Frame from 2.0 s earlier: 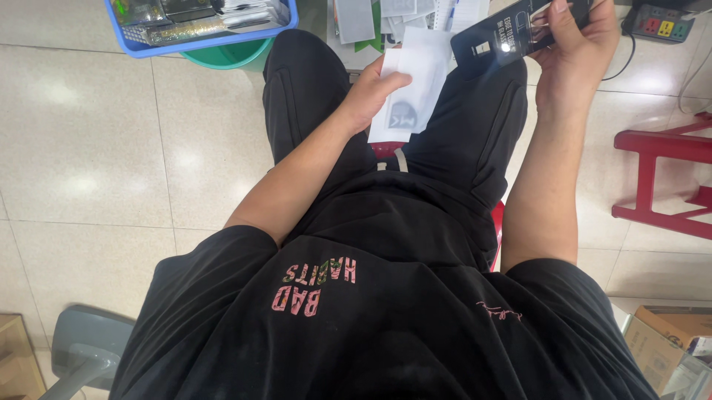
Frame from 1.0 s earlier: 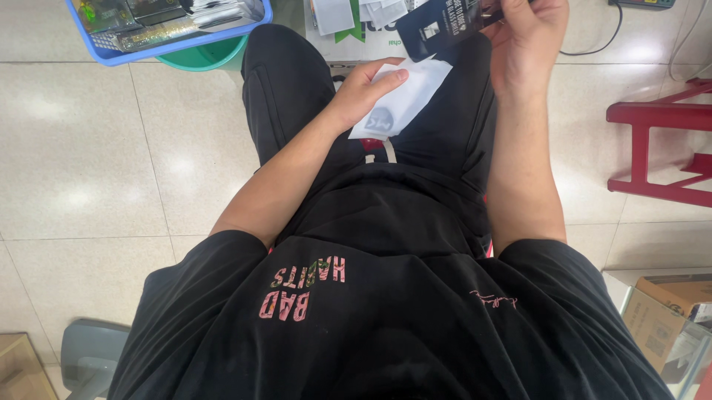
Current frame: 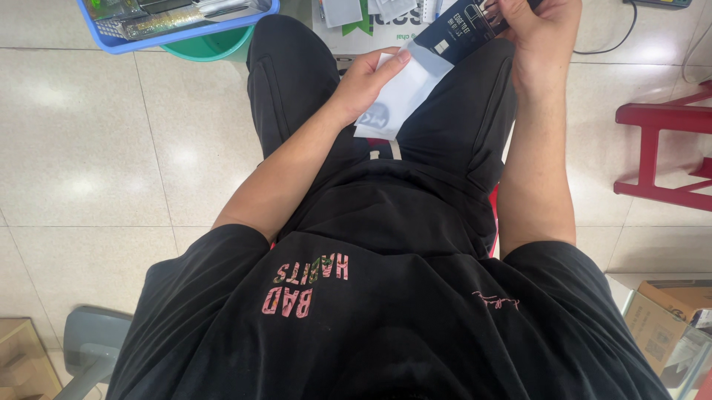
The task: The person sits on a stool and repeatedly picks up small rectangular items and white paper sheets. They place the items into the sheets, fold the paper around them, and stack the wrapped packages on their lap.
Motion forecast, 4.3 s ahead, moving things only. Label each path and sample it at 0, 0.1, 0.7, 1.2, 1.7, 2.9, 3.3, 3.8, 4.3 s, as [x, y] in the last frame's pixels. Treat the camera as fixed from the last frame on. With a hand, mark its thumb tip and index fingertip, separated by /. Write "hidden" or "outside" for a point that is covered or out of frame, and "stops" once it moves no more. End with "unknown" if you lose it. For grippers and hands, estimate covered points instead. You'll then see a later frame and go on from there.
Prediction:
black glass screen protector: [467, 24] [461, 28] [400, 89] [471, 17] [431, 21] [441, 34] hidden hidden hidden
translucent printed inner sleeve: [403, 91] [403, 92] [400, 86] [471, 17] [431, 21] [441, 34] hidden hidden hidden
plain white paper sleeve: [365, 130] [364, 131] [362, 117] [385, 81] [391, 80] [388, 84] [381, 88] [386, 24] outside
left hand: [408, 60]/[422, 65] [408, 61]/[420, 64] [408, 58]/[416, 61] [409, 66]/[408, 60] [414, 73]/[407, 67] [414, 71]/[416, 66] [407, 60]/[407, 61] [365, 20]/outside [285, 345]/[546, 274]
right hand: outside/[504, 7] outside/[503, 5] [417, 76]/[413, 50] outside [484, 1]/outside [463, 20]/[465, 14] [413, 68]/[403, 45] [402, 34]/[403, 43] outside

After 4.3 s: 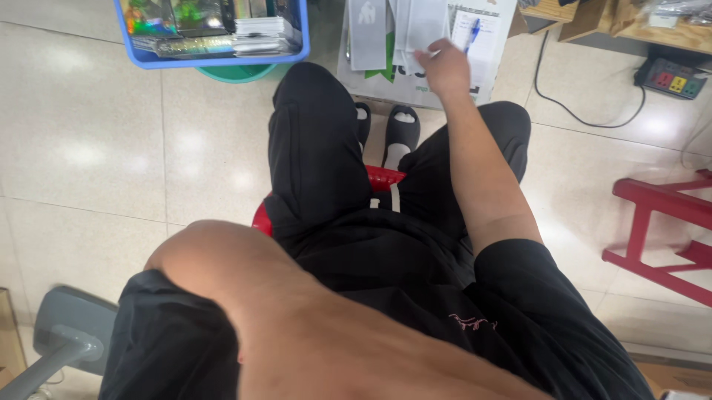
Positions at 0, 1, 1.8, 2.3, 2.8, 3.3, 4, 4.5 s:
black glass screen protector: hidden hidden hidden [449, 97] [550, 99] [539, 120] [436, 110] [414, 115]
translucent printed inner sleeve: hidden hidden hidden [449, 97] [550, 99] [539, 120] [436, 110] [414, 116]
plain white paper sleeve: [367, 33] [367, 33] [400, 119] [409, 132] [394, 104] [434, 187] [409, 87] [423, 136]
left hand: outside [354, 128]/[356, 102] [432, 129]/[433, 127] [432, 144]/[439, 142] [402, 80]/[424, 101] [446, 197]/[450, 162] [411, 88]/[414, 88] [427, 112]/[434, 106]
right hand: [414, 54]/[429, 55] [374, 71]/[379, 70] [442, 116]/[441, 96] [473, 98]/[478, 98] [586, 69]/[574, 59] [549, 75]/[543, 65] [472, 72]/[467, 74] [458, 70]/[463, 59]

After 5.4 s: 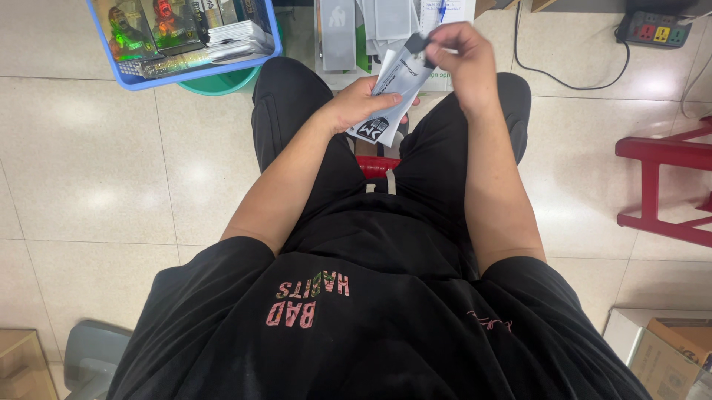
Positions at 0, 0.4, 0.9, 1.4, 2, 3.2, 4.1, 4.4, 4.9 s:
black glass screen protector: [414, 47] [450, 56] [403, 76] [386, 83] [334, 55] [314, 57] [332, 89] [339, 109] [338, 112]
translucent printed inner sleeve: [392, 94] [389, 102] [384, 132] [376, 131] [306, 12] [267, 22] [290, 49] [304, 49] [310, 61]
plain white paper sleeve: [389, 136] [398, 146] [373, 138] [366, 137] hidden hidden [274, 51] [281, 52] hidden
left hand: [404, 104]/[414, 101] [392, 93]/[403, 97] [389, 64]/[428, 88] [380, 59]/[392, 84] [291, 33]/[349, 38] [268, 37]/[319, 26] [290, 67]/[344, 65] [294, 76]/[356, 71] [308, 91]/[365, 69]
right hand: [430, 52]/[437, 45] [493, 14]/[498, 15] [430, 40]/[432, 30] [375, 84]/[400, 23] [337, 151]/[335, 95] [343, 120]/[341, 59] [337, 169]/[333, 97] [346, 184]/[343, 99] [335, 188]/[334, 83]

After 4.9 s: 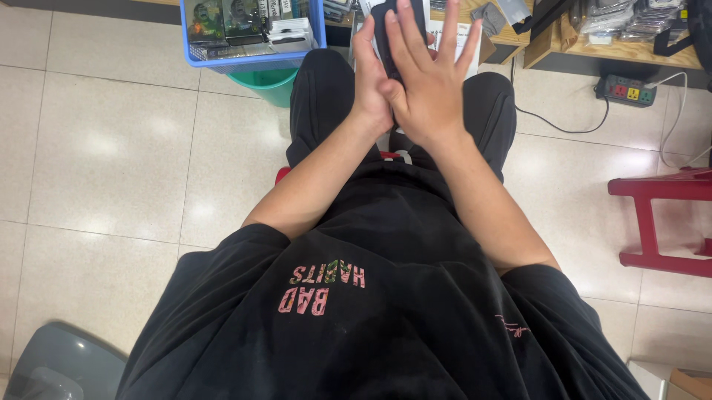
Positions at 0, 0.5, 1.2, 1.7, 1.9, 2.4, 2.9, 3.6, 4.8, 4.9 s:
black glass screen protector: [389, 44] [403, 63] [395, 78] [407, 82] [429, 83] [426, 89] [422, 96] [400, 73] [405, 127] [410, 136]
translucent printed inner sleeve: [372, 9] [378, 11] [383, 52] [386, 78] [397, 80] [408, 79] [420, 54] hidden [407, 71] [414, 83]
plain white paper sleeve: hidden hidden hidden [362, 60] [384, 58] [381, 59] hidden hidden [391, 71] [393, 77]
left hand: [369, 26]/[409, 27] [376, 28]/[395, 26] [375, 30]/[404, 41] [372, 45]/[415, 50] [405, 61]/[426, 60] [401, 73]/[405, 63] [407, 74]/[438, 78] [367, 52]/[401, 54] [418, 102]/[431, 111] [422, 118]/[432, 116]
right hand: [384, 92]/[390, 18] [418, 76]/[433, 13] [419, 118]/[410, 59] [409, 118]/[420, 92] [421, 113]/[426, 104] [451, 110]/[457, 81] [421, 134]/[431, 58] [386, 164]/[390, 91] [419, 163]/[425, 103] [423, 170]/[422, 112]

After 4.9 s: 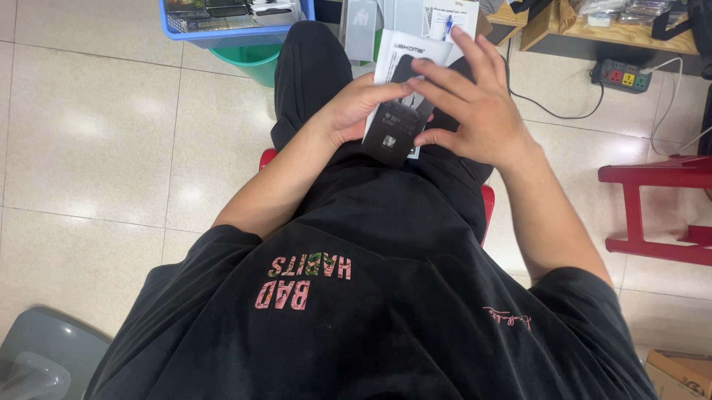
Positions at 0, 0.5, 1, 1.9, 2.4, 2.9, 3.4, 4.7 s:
black glass screen protector: [400, 111] [392, 127] [390, 137] [505, 43] [495, 51] [487, 69] [471, 74] [457, 108]
translucent printed inner sleeve: [406, 53] [399, 69] [394, 78] [406, 103] [400, 101] [401, 124] [401, 127] [457, 108]
plain white paper sleeve: [384, 47] [381, 55] [379, 53] [381, 68] [378, 65] [388, 75] [394, 71] [400, 54]
left hand: [414, 92]/[425, 90] [403, 91]/[418, 92] [406, 105]/[420, 92] [412, 109]/[405, 85] [410, 103]/[399, 79] [414, 111]/[411, 88] [415, 111]/[413, 84] [389, 70]/[396, 57]
right hand: [413, 147]/[413, 85] [439, 97]/[423, 98] [430, 117]/[425, 107] [615, 15]/[611, 22] [585, 26]/[584, 41] [551, 24]/[544, 41] [534, 24]/[525, 44] [490, 106]/[491, 103]

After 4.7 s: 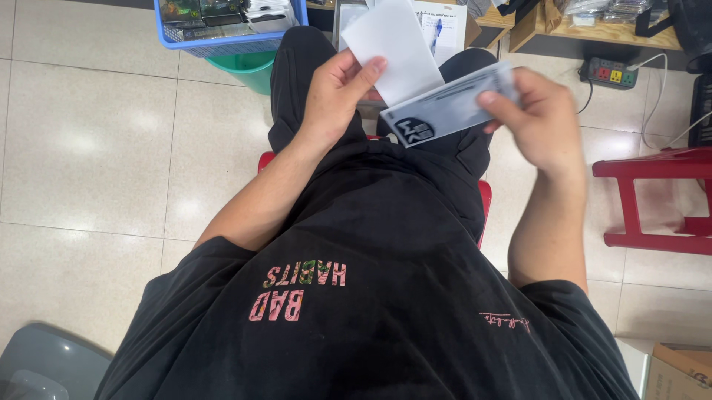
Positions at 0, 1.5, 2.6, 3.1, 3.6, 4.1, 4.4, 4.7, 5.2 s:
black glass screen protector: [451, 106] [527, 59] [494, 76] [489, 98] [487, 100] [456, 55] hidden hidden hidden
translucent printed inner sleeve: [451, 106] [527, 59] [494, 76] [489, 98] [487, 100] [456, 55] hidden hidden hidden
plain white paper sleeve: [393, 53] [404, 115] [395, 133] [393, 140] [403, 135] [405, 84] [394, 58] outside [401, 10]
left hand: [383, 69]/[389, 57] [406, 111]/[402, 114] [404, 113]/[413, 110] [407, 123]/[416, 113] [423, 118]/[416, 134] [438, 60]/[432, 78] [422, 12]/[423, 27] outside outside
right hand: [482, 102]/[483, 99] [582, 50]/[592, 46] [539, 64]/[544, 59] [538, 88]/[544, 90] [529, 90]/[532, 91] [466, 58]/[459, 54] [411, 34]/outside [404, 11]/[402, 15] [388, 45]/[399, 62]

